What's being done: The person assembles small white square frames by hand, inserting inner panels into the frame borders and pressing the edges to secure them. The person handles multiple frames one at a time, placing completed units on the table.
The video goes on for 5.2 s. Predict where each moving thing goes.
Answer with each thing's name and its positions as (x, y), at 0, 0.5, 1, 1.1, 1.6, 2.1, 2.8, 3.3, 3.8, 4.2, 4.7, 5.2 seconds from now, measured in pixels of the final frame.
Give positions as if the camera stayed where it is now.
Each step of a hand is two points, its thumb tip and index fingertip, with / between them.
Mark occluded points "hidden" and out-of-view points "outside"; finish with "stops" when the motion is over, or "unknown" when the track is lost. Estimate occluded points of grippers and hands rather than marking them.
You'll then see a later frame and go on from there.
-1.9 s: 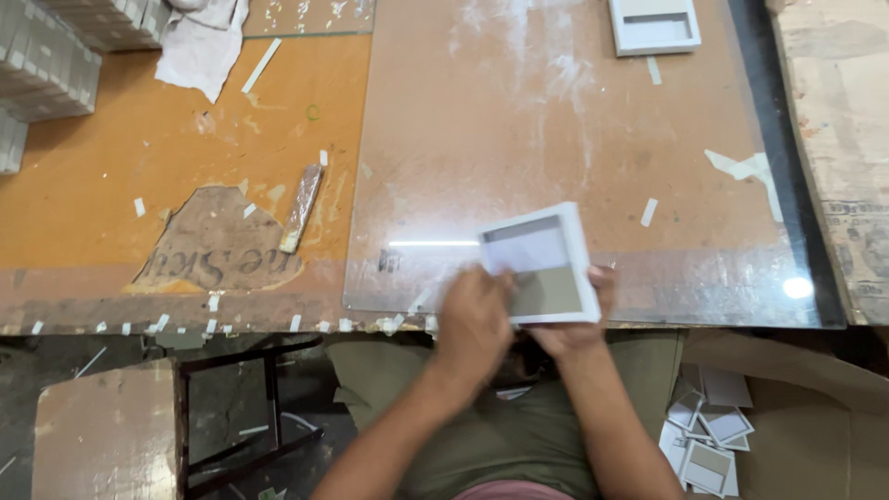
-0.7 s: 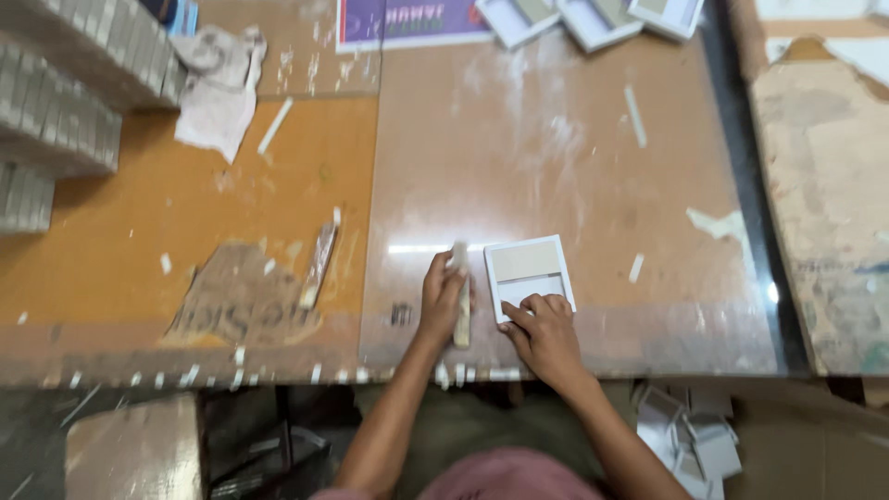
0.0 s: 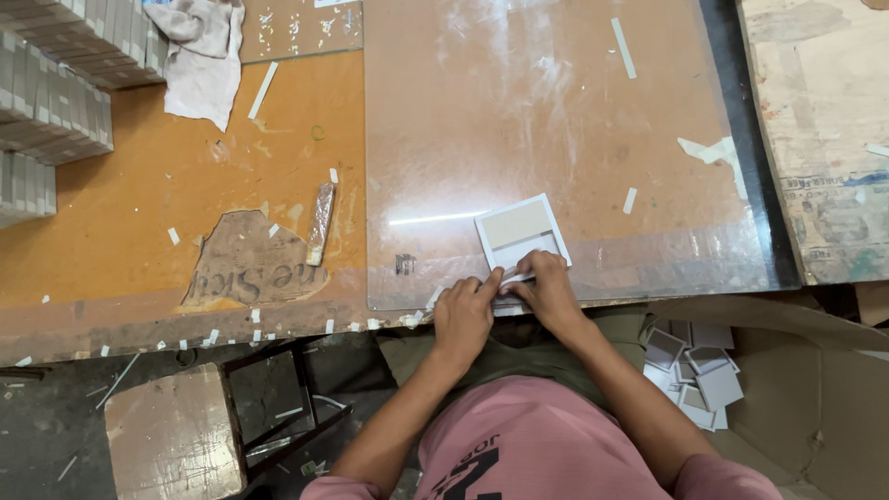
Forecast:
flat wooden pressing stick: (479, 289) (451, 351) (451, 236) (440, 269) (440, 250) (454, 193) (435, 226) (432, 286) (427, 214) (421, 299) (441, 228) (398, 208)
white square frame with inner panel: (522, 239) (510, 253) (504, 263) (504, 262) (503, 224) (489, 230) (489, 239) (490, 234) (480, 247) (483, 242) (472, 258) (469, 253)
left hand: (483, 297)/(499, 269) (460, 354)/(472, 334) (471, 247)/(482, 230) (455, 279)/(470, 260) (444, 259)/(457, 242) (468, 197)/(483, 185) (447, 232)/(456, 216) (439, 293)/(451, 276) (443, 219)/(455, 205) (423, 307)/(435, 288) (449, 237)/(458, 202) (418, 208)/(421, 193)
right hand: (507, 285)/(523, 270) (486, 298)/(506, 242) (495, 310)/(497, 266) (495, 311)/(502, 270) (531, 280)/(525, 215) (483, 272)/(502, 230) (514, 292)/(492, 247) (506, 287)/(476, 269) (477, 294)/(496, 287) (479, 283)/(491, 283) (493, 286)/(475, 283) (481, 301)/(471, 292)

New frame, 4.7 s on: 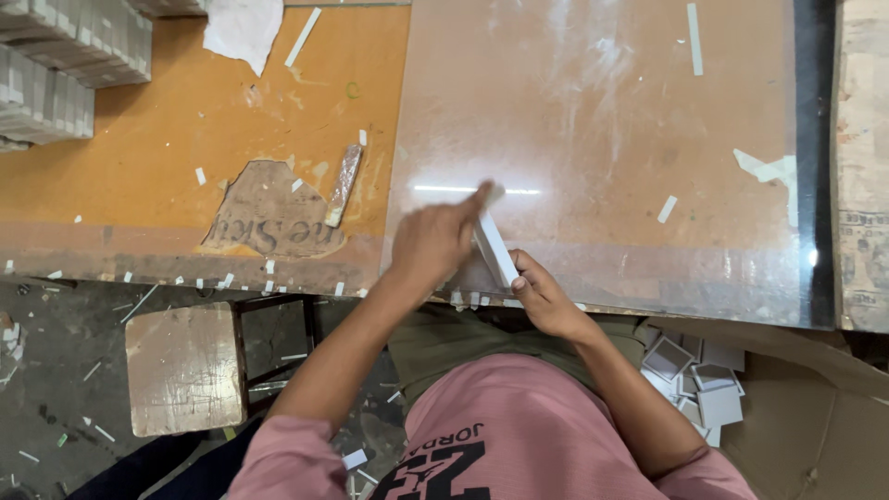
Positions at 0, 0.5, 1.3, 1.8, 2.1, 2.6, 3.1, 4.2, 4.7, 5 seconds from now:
flat wooden pressing stick: (465, 211) (423, 184) (497, 274) (462, 220) (483, 236) (500, 259) (474, 214) (451, 211) (468, 314) (448, 239)
white square frame with inner panel: (493, 247) (488, 243) (486, 242) (481, 248) (499, 247) (493, 232) (480, 248) (490, 260) (476, 255) (456, 242)
left hand: (472, 222)/(487, 184) (443, 187)/(449, 170) (505, 280)/(519, 249) (483, 230)/(480, 209) (500, 254)/(500, 234) (510, 265)/(524, 233) (492, 231)/(490, 199) (470, 211)/(478, 200) (484, 316)/(496, 296) (464, 233)/(469, 211)
right hand: (512, 277)/(495, 271) (497, 291)/(488, 279) (494, 286)/(492, 275) (493, 286)/(493, 268) (506, 239)/(488, 255) (505, 284)/(499, 266) (488, 286)/(478, 269) (501, 311)/(550, 223) (491, 307)/(526, 226) (489, 296)/(507, 237)

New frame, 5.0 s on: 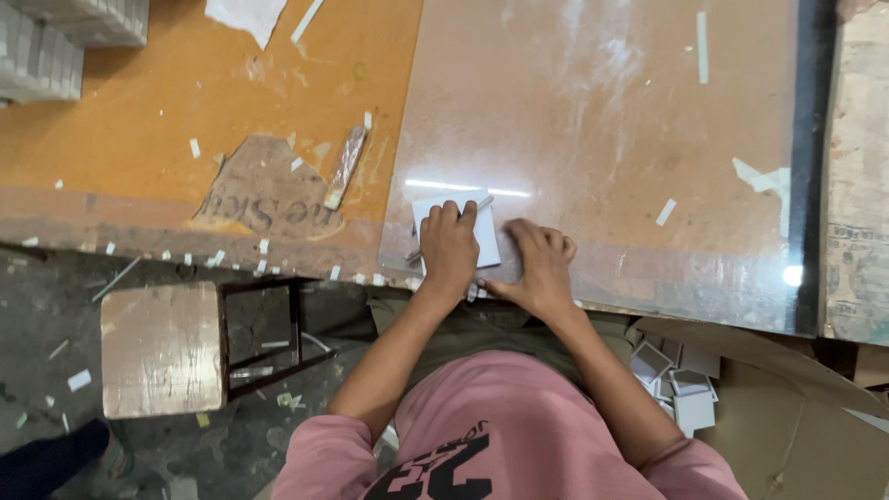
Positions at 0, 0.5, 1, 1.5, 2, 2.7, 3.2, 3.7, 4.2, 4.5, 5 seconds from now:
flat wooden pressing stick: (450, 229) (442, 271) (409, 240) (407, 211) (418, 203) (416, 207) (459, 193) (396, 164) (467, 236) (477, 269) (457, 196)
white square frame with inner panel: (457, 232) (459, 220) (569, 267) hidden hidden hidden hidden hidden hidden hidden hidden
white square frame with inner panel: hidden hidden hidden hidden outside (532, 181) (485, 222) (456, 219) (490, 223) (476, 229) (464, 235)
white square frame with inner panel: hidden hidden hidden hidden outside (582, 103) (590, 188) stops
left hand: (466, 224)/(473, 202) (453, 278)/(465, 264) (413, 251)/(410, 238) (427, 197)/(424, 185) (434, 192)/(431, 176) (433, 191)/(428, 180) (454, 204)/(460, 169) (404, 172)/(409, 150) (475, 243)/(474, 220) (473, 275)/(504, 247) (464, 193)/(482, 175)
right hand: (488, 288)/(509, 230) (489, 270)/(493, 219) (521, 284)/(552, 226) (611, 226)/(657, 183) outside (529, 231)/(555, 207) (505, 251)/(489, 236) (472, 257)/(467, 253) (471, 268)/(468, 247) (467, 279)/(462, 254) (462, 273)/(458, 249)

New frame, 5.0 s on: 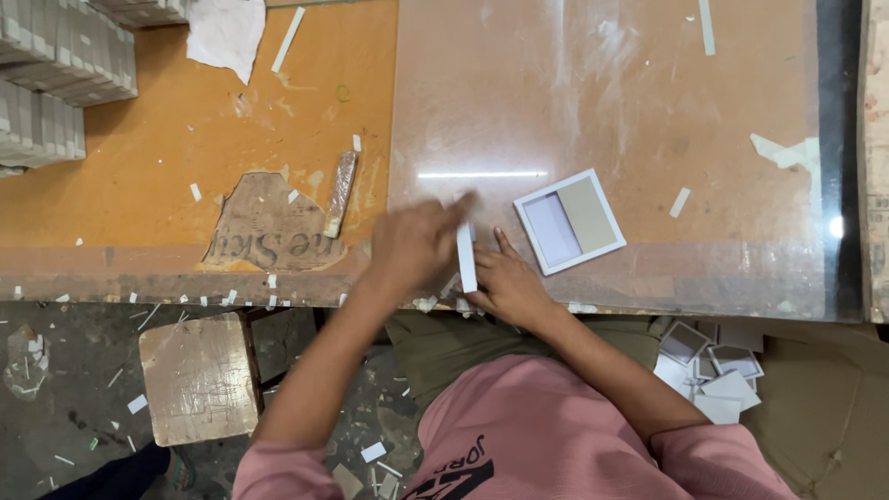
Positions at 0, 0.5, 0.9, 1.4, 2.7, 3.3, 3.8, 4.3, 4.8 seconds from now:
flat wooden pressing stick: (447, 222) (450, 227) (482, 284) (459, 203) (432, 232) (418, 229) (430, 170) (409, 239) (372, 153)
white square frame with inner panel: (465, 253) (457, 242) (485, 230) (488, 242) (467, 254) (457, 202) (444, 185) (443, 180) (465, 177)
left hand: (455, 219)/(472, 197) (462, 239)/(452, 204) (492, 282)/(484, 242) (463, 207)/(464, 184) (436, 238)/(442, 218) (426, 232)/(430, 213) (460, 149)/(463, 138) (419, 233)/(428, 214) (380, 151)/(381, 151)
right hand: (466, 294)/(461, 268) (466, 294)/(467, 255) (480, 301)/(486, 216) (522, 277)/(475, 217) (472, 308)/(475, 285) (479, 248)/(516, 198) (453, 234)/(508, 145) (459, 234)/(495, 156) (479, 227)/(513, 185)

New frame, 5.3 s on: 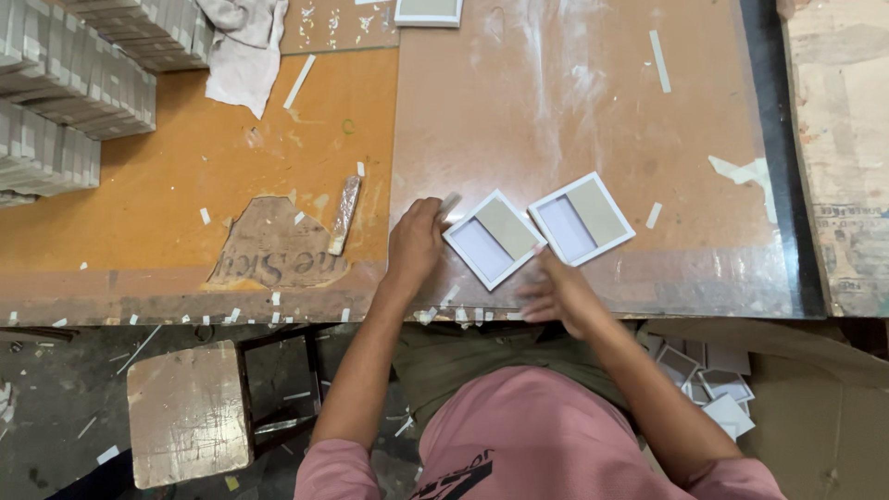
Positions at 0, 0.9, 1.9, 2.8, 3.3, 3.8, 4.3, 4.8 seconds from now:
flat wooden pressing stick: (433, 218) (417, 256) (424, 301) (456, 257) (535, 293) (502, 222) (515, 282) (511, 286)
white square frame with inner panel: (495, 239) (485, 241) (560, 301) hidden hidden hidden hidden hidden
white square frame with inner panel: (581, 221) (581, 221) (581, 221) (527, 248) (545, 244) (547, 245) (521, 244) (521, 261)
left hand: (438, 218)/(441, 208) (431, 258)/(431, 244) (431, 311)/(442, 291) (460, 272)/(468, 235) (526, 301)/(562, 267) (512, 222)/(516, 194) (512, 277)/(531, 258) (513, 289)/(518, 269)
right hand: (541, 246)/(530, 268) (481, 296)/(519, 240) (574, 359)/(617, 289) (513, 286)/(523, 258) (545, 304)/(533, 280) (527, 301)/(517, 282) (520, 301)/(503, 280) (521, 307)/(497, 277)

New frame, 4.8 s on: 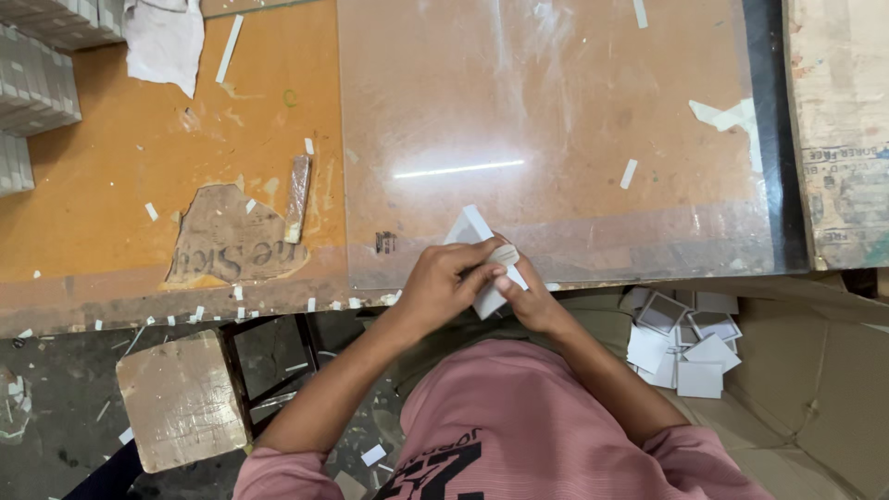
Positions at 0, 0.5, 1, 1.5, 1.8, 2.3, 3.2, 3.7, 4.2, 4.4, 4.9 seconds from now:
flat wooden pressing stick: (489, 261) (450, 243) (441, 232) (479, 280) (405, 172) (424, 204) (456, 254) (362, 310) (378, 218) (379, 214) (392, 210)
white square frame with inner panel: (479, 261) (476, 252) (469, 244) (469, 238) (457, 273) (466, 247) (458, 250) (635, 281) hidden hidden hidden
white square frame with inner panel: hidden hidden hidden hidden hidden hidden hidden hidden outside outside (487, 192)
left hand: (491, 264)/(495, 242) (456, 244)/(469, 214) (448, 237)/(444, 216) (478, 286)/(489, 262) (423, 175)/(415, 150) (451, 202)/(457, 184) (492, 274)/(498, 261) (383, 315)/(387, 300) (406, 197)/(404, 190) (407, 197)/(401, 188) (413, 194)/(412, 179)
right hand: (501, 282)/(477, 247) (491, 299)/(462, 234) (445, 299)/(452, 255) (475, 298)/(506, 241) (485, 275)/(510, 240) (480, 304)/(500, 216) (495, 300)/(497, 205) (656, 348)/(688, 249) (577, 68)/(600, 21) outside (513, 190)/(506, 214)

